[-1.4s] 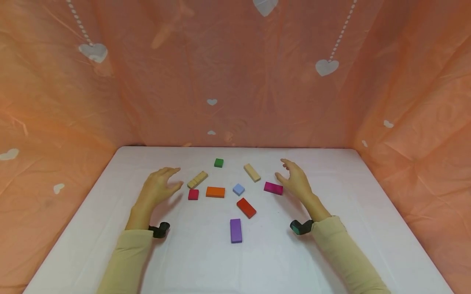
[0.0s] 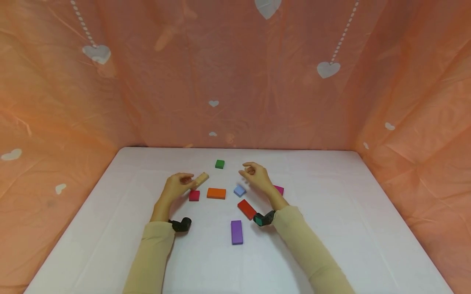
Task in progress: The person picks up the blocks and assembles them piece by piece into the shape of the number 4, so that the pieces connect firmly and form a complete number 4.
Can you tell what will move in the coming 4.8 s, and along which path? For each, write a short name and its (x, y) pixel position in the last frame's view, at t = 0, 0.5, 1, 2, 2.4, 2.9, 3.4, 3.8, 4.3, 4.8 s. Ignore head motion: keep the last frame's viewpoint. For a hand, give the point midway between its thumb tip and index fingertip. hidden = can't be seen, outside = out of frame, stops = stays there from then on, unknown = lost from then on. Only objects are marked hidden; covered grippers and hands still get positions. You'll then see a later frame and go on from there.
long natural wood block: (199, 180) (199, 180) (199, 180) (199, 181) (199, 181) (202, 181) (205, 180) (208, 180) (210, 179) (212, 178)
left hand: (191, 179) (190, 182) (189, 185) (189, 185) (190, 186) (194, 185) (197, 185) (199, 185) (202, 185) (204, 184)
right hand: (239, 169) (229, 168) (222, 167) (219, 164) (220, 165) stops

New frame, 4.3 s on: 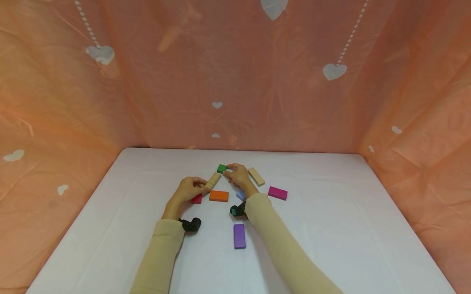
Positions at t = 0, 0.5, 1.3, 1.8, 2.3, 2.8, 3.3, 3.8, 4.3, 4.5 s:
left hand: (205, 187) (207, 186) (208, 186) (208, 185) (208, 185) (203, 183) (199, 186) (198, 189) (195, 192) (194, 193)
right hand: (222, 170) (222, 170) (221, 170) (222, 170) (224, 168) (226, 168) (228, 171) (230, 180) (229, 188) (227, 191)

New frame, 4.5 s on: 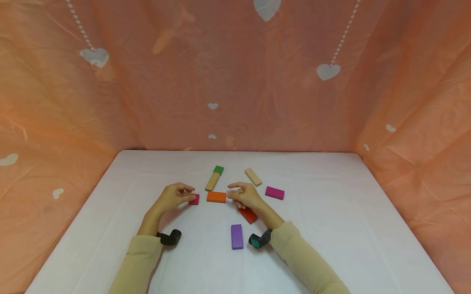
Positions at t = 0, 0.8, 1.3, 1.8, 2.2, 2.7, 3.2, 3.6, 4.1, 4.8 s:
pinkish-red square block: (194, 199) (194, 199) (195, 198) (199, 198) (201, 197) (203, 196) stops
left hand: (191, 194) (190, 198) (191, 198) (194, 196) (194, 195) (197, 195) stops

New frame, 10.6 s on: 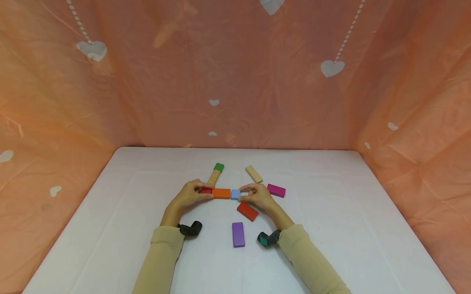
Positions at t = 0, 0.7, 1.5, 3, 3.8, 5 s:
right hand: (236, 195) (235, 195) (237, 193) (269, 187) (276, 189) (275, 190)

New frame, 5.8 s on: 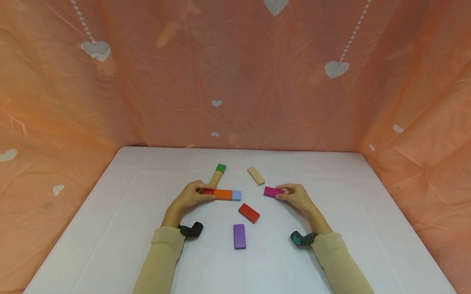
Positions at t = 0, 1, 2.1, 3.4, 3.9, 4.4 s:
magenta rectangular block: (274, 193) (269, 193) (265, 194) (259, 194) (257, 195) (255, 196)
right hand: (273, 192) (270, 193) (265, 194) (259, 194) (258, 194) (255, 195)

